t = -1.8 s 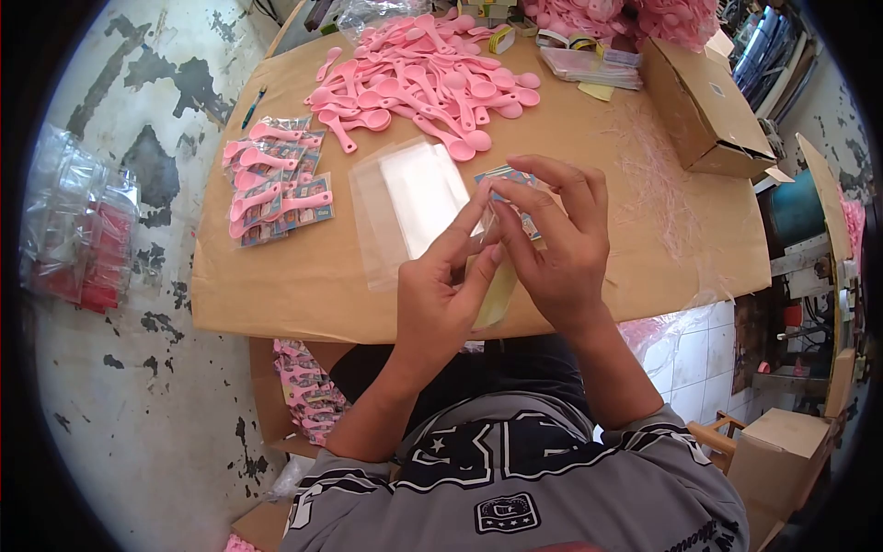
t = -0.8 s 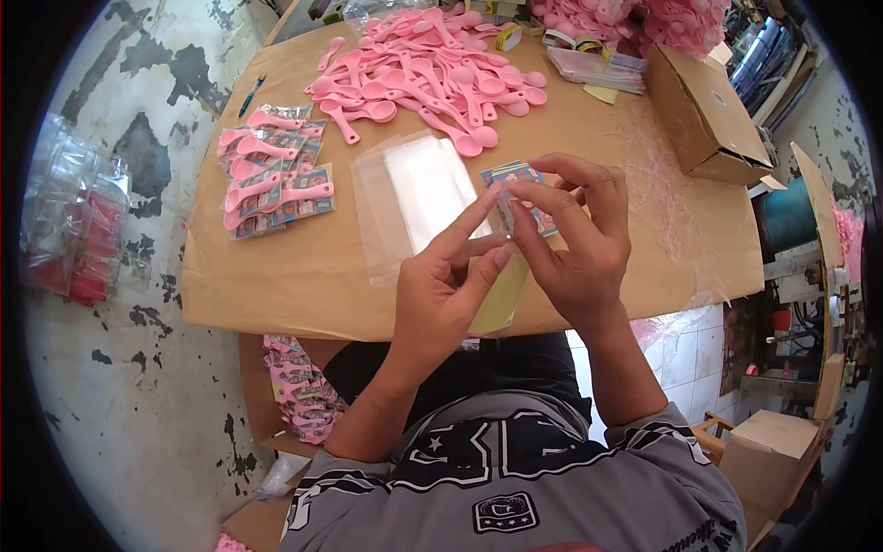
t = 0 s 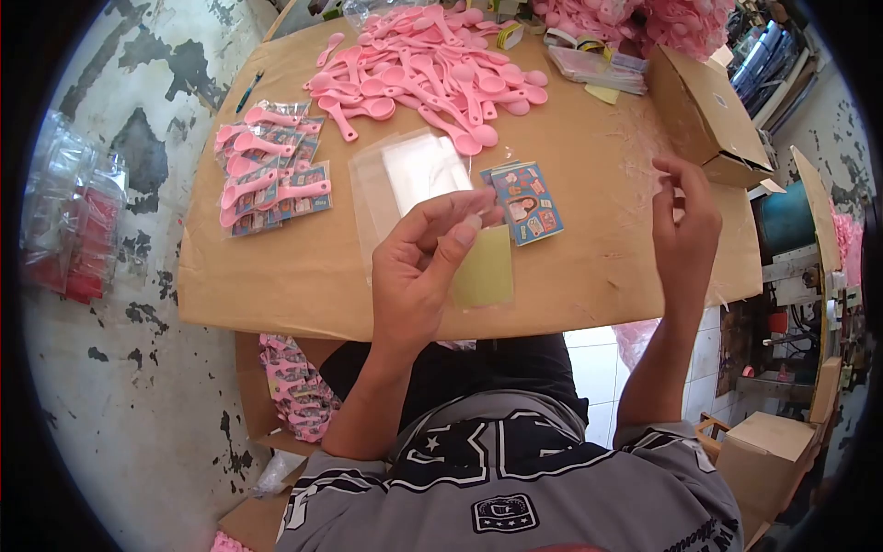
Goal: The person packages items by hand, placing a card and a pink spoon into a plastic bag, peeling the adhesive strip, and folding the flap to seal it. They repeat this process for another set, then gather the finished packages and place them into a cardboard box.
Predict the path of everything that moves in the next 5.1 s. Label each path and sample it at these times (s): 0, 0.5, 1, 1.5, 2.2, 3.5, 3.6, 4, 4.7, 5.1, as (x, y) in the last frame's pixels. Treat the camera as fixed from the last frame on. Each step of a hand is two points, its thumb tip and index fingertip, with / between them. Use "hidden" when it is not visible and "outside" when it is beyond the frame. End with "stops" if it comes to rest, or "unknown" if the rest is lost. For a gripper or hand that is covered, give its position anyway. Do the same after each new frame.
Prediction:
bagged pink spoon with card: (483, 262) (511, 253) (515, 268) (487, 265) (228, 215) hidden hidden hidden hidden hidden
pile of bagged pink spoons: (272, 168) (272, 168) (272, 168) (272, 168) (272, 168) (241, 265) (243, 275) (237, 358) (276, 404) (288, 376)
left hand: (469, 225)/(474, 191) (480, 231)/(484, 204) (474, 244)/(486, 232) (489, 284)/(491, 236) (256, 204)/(259, 169) (212, 313)/(203, 293) (218, 312)/(218, 289) (208, 395)/(210, 360) (265, 442)/(269, 425) (284, 414)/(288, 407)
right hand: (660, 192)/(660, 166) (541, 225)/(532, 214) (556, 233)/(543, 240) (518, 258)/(519, 225) (474, 205)/(472, 172) (210, 220)/(228, 177) (208, 236)/(223, 191) (195, 339)/(198, 287) (198, 414)/(183, 370) (177, 288)/(163, 254)

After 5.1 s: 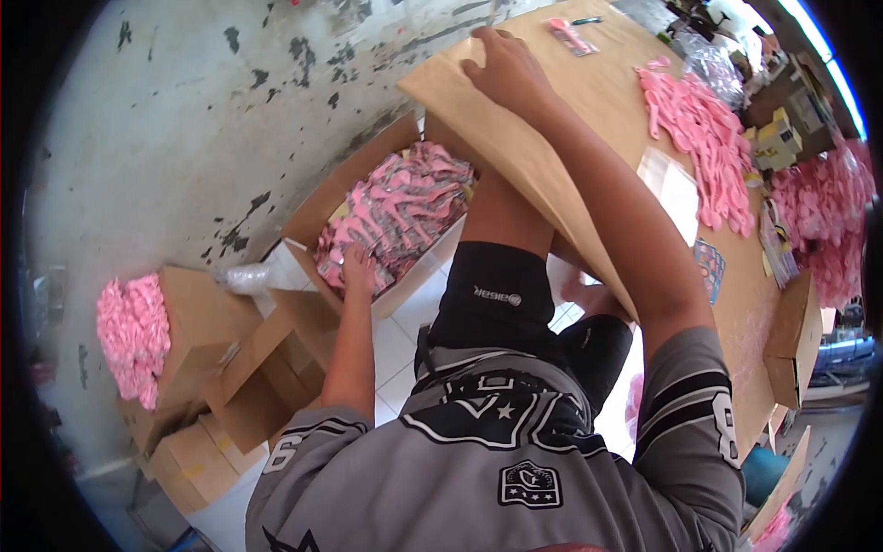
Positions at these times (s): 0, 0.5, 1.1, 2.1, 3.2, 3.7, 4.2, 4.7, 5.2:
bagged pink spoon with card: (571, 36) (549, 38) (364, 159) hidden hidden hidden hidden hidden hidden
clear plastic bag: hidden hidden hidden (667, 199) (666, 187) (636, 137) (648, 143) (708, 217) (708, 223)
blue printed card: hidden hidden hidden (723, 266) (727, 281) (742, 285) (739, 277) (728, 265) (701, 264)
left hand: (352, 241)/(353, 239) (420, 262)/(421, 255) (357, 163)/(382, 155) (495, 205)/(482, 188) (650, 185)/(641, 168) (633, 155)/(623, 158) (637, 141)/(635, 136) (705, 213)/(703, 204) (712, 231)/(711, 222)
right hand: (467, 64)/(480, 33) (556, 53)/(555, 37) (395, 184)/(386, 165) (748, 260)/(748, 254) (738, 289)/(733, 290) (752, 294)/(745, 292) (746, 288)/(742, 285) (740, 277)/(734, 273) (719, 276)/(711, 270)

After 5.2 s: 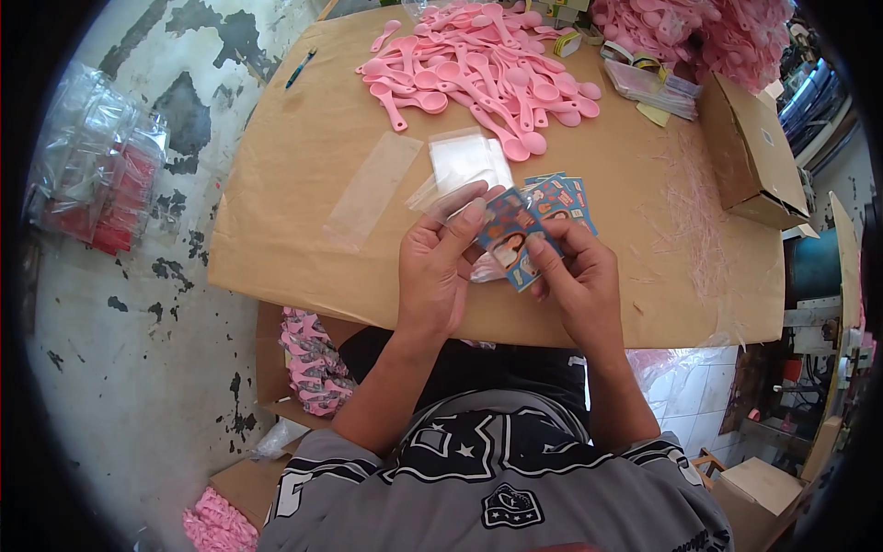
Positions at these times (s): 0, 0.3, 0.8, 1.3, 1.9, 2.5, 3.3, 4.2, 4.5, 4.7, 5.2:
clear plastic bag: (453, 211) (488, 222) (497, 238) (453, 257) (393, 250) (347, 230) (472, 258) (511, 263) (508, 282) (509, 288) (508, 281)
blue printed card: (513, 237) (504, 223) (488, 223) (444, 239) (388, 241) (345, 226) (457, 242) (508, 274) (508, 290) (509, 296) (506, 287)
pink plastic spoon: hidden hidden hidden hidden hidden (532, 145) (444, 232) (493, 316) (491, 318) (489, 319) (485, 323)
left hand: (474, 209)/(481, 186) (491, 215)/(497, 194) (475, 219)/(464, 162) (440, 212)/(434, 148) (355, 194)/(382, 173) (302, 208)/(331, 179) (428, 204)/(464, 180) (511, 242)/(515, 211) (518, 259)/(514, 199) (521, 270)/(517, 206) (512, 259)/(513, 221)
right hand: (536, 242)/(529, 235) (545, 238)/(547, 229) (519, 242)/(512, 235) (480, 263)/(512, 269) (535, 137)/(538, 126) (565, 177)/(558, 166) (491, 277)/(519, 249) (525, 255)/(550, 193) (544, 224)/(551, 196) (543, 220)/(545, 196) (685, 191)/(686, 188)

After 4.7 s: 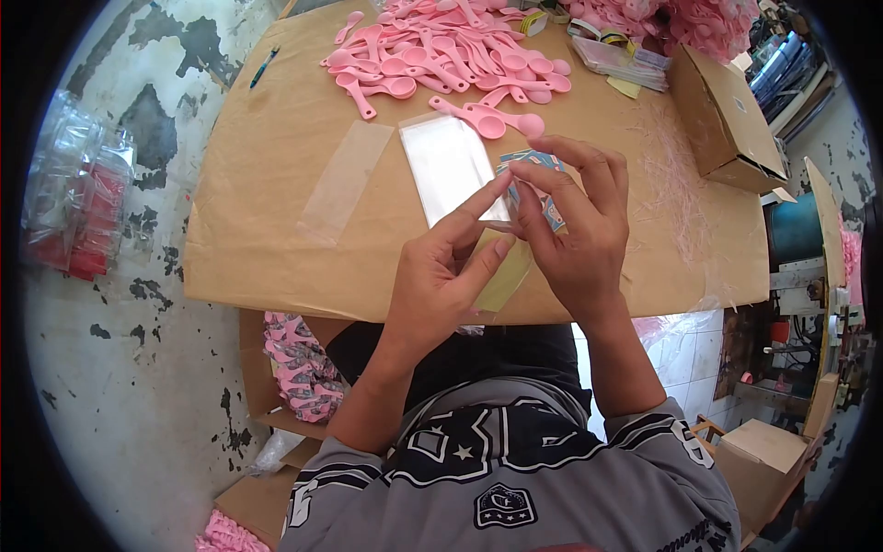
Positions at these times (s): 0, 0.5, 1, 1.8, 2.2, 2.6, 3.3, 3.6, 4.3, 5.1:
clear plastic bag: (499, 262) (494, 256) (492, 244) (499, 261) (492, 224) (278, 156) stops
blue printed card: (499, 270) (492, 263) (493, 244) (499, 261) (492, 225) (283, 159) (278, 165) stops
pink plastic spoon: (479, 298) (475, 303) (489, 281) (505, 306) (481, 217) (272, 156) stops
clear plastic bag: (346, 182) (346, 182) (346, 182) (346, 182) (346, 182) (346, 182) (361, 170) (389, 187) (433, 179) (498, 194)
blue printed card: hidden hidden hidden hidden hidden (541, 190) (574, 166) (580, 169) (518, 208) (478, 188)
left hand: (508, 245)/(498, 180) (498, 233)/(494, 195) (478, 218)/(487, 198) (462, 240)/(458, 217) (454, 239)/(468, 206) (285, 187)/(274, 163) (353, 195)/(348, 190) (398, 190)/(400, 180) (454, 171)/(455, 152) (492, 194)/(486, 153)
right hand: (526, 192)/(527, 165) (667, 153)/(668, 149) (530, 213)/(521, 206) (537, 241)/(539, 227) (574, 209)/(590, 181) (581, 193)/(594, 181) (583, 174)/(584, 174) (594, 186)/(587, 173) (541, 221)/(534, 207) (523, 210)/(516, 197)

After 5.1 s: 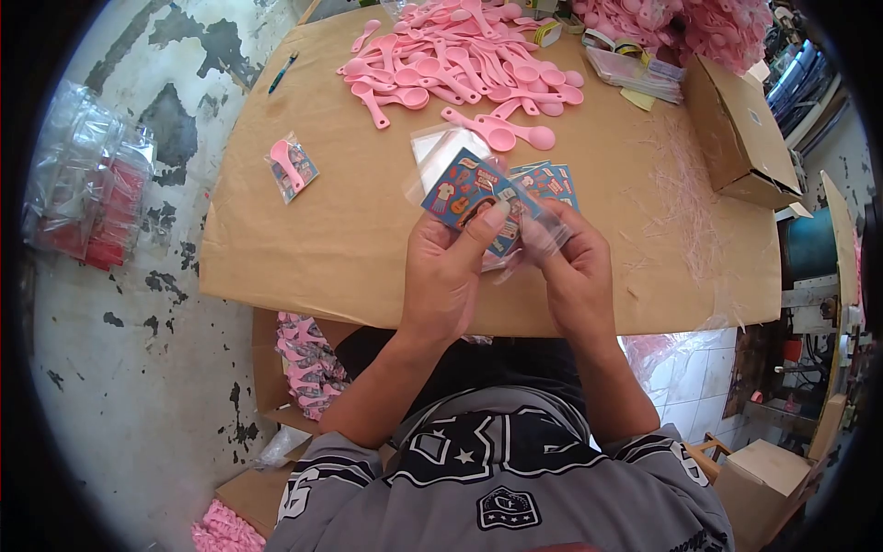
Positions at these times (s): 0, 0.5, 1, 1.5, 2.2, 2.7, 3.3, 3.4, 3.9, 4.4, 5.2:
clear plastic bag: (497, 210) (478, 254) (366, 239) (346, 266) (341, 235) (355, 311) (326, 285) (316, 274) (306, 273) (422, 260) (466, 292)
blue printed card: (479, 203) (462, 233) (384, 223) (354, 240) (341, 219) (337, 274) (318, 261) (309, 251) (312, 241) (426, 237) (462, 262)
pink plastic spoon: hidden hidden hidden (544, 85) (437, 403) (441, 394) (445, 386) (446, 385) (469, 261) (419, 228) (473, 238)
left hand: (492, 208)/(489, 167) (449, 198)/(451, 139) (361, 187)/(383, 167) (322, 208)/(346, 186) (290, 201)/(315, 171) (279, 263)/(308, 213) (270, 252)/(292, 214) (260, 242)/(281, 208) (257, 236)/(280, 195) (365, 209)/(419, 174) (434, 191)/(482, 174)
right hand: (524, 224)/(519, 211) (501, 247)/(514, 244) (506, 242)/(498, 229) (544, 101)/(545, 91) (548, 259)/(546, 246) (460, 366)/(459, 344) (476, 361)/(474, 347) (470, 400)/(461, 388) (518, 275)/(511, 256) (488, 266)/(499, 248) (509, 261)/(482, 246)

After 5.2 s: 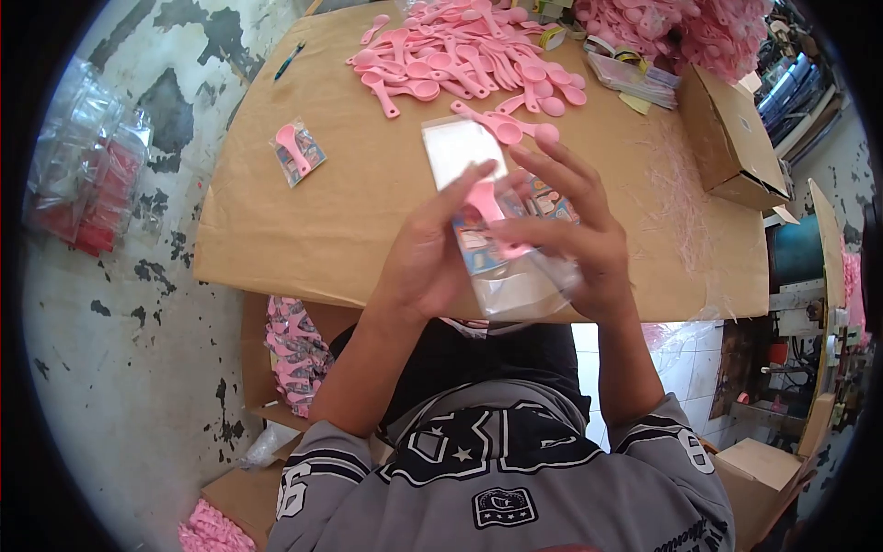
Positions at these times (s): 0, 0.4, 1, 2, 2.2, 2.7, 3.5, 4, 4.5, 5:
clear plastic bag: (502, 255) (516, 225) (528, 252) (546, 234) (550, 247) (524, 234) (547, 258) (381, 146) (348, 123) (348, 123)
blue printed card: (484, 237) (512, 238) (524, 264) (538, 259) (546, 260) (521, 236) (543, 256) (442, 182) (353, 126) (353, 126)
pink plastic spoon: (493, 217) (515, 285) hidden hidden hidden (525, 269) (547, 309) (389, 143) (341, 119) (341, 119)
clear plastic bag: hidden hidden hidden hidden hidden hidden hidden (477, 186) (477, 186) (416, 180)
blue printed card: hidden hidden hidden hidden hidden hidden (563, 186) (563, 186) (563, 186) (626, 165)
left hand: (456, 171)/(498, 160) (525, 201)/(520, 162) (537, 242)/(529, 173) (557, 241)/(553, 169) (566, 231)/(548, 180) (527, 205)/(528, 184) (514, 214)/(521, 209) (392, 162)/(384, 128) (454, 190)/(422, 196) (403, 171)/(403, 166)
right hand: (528, 238)/(506, 220) (549, 214)/(560, 172) (554, 187)/(557, 164) (578, 184)/(588, 170) (662, 160)/(676, 157) (559, 206)/(554, 196) (594, 218)/(586, 217) (647, 178)/(646, 162) (563, 203)/(588, 204) (626, 175)/(621, 177)

